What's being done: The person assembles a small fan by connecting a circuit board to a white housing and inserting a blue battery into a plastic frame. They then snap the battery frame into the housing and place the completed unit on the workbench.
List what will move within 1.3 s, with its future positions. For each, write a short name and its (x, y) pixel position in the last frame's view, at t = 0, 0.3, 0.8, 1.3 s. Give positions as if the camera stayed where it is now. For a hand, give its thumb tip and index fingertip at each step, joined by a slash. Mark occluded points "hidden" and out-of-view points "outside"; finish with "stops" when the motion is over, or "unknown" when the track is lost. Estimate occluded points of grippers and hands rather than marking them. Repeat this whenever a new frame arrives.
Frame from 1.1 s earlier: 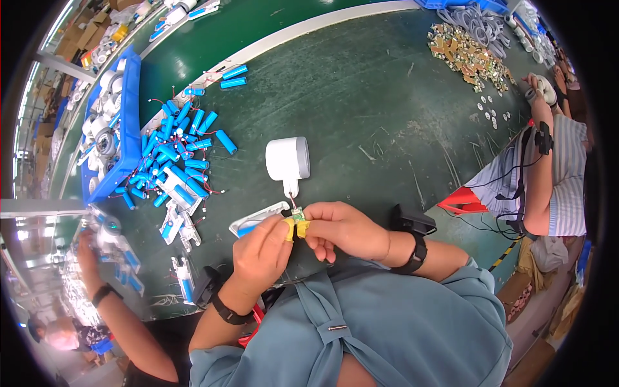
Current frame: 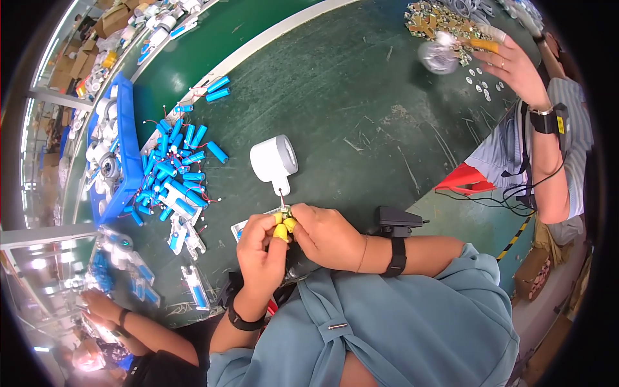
small circuit board: (285, 212) (281, 212) (257, 211) (252, 211)
left hand: (280, 231)/(280, 219) (280, 229)/(279, 215) (257, 225)/(259, 211) (254, 225)/(255, 206)
right hand: (296, 224)/(298, 219) (290, 233)/(295, 224) (293, 190)/(300, 140) (277, 187)/(281, 142)

